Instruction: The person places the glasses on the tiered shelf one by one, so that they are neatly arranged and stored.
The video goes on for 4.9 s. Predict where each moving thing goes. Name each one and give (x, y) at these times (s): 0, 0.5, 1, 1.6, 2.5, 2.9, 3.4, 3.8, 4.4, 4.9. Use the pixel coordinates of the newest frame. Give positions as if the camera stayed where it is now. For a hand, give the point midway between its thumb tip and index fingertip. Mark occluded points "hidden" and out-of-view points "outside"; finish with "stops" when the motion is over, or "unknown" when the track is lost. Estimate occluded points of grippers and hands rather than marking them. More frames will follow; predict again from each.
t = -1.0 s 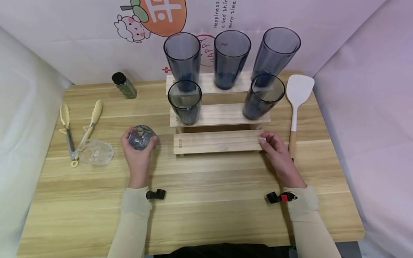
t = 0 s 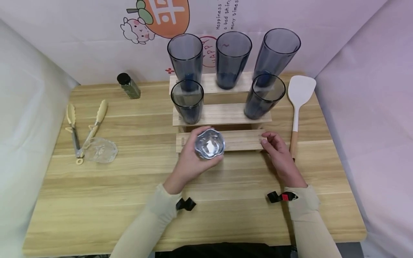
small blue-gray faceted glass: (210, 144) (243, 137) (249, 138) (249, 139) (252, 136) stops
left hand: (220, 142) (254, 135) (260, 136) (251, 142) (234, 146) (157, 151) (97, 145) (99, 142) stops

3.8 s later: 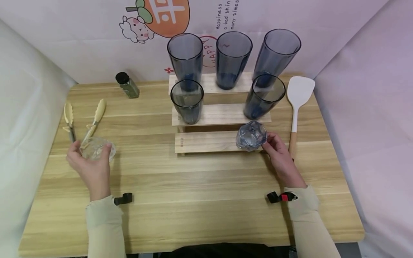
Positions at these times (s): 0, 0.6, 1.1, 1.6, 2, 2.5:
small clear faceted glass: (99, 150) (100, 149) (100, 149) (109, 148) (149, 147) (190, 146)
left hand: (97, 142) (98, 141) (100, 142) (116, 141) (159, 144) (201, 144)

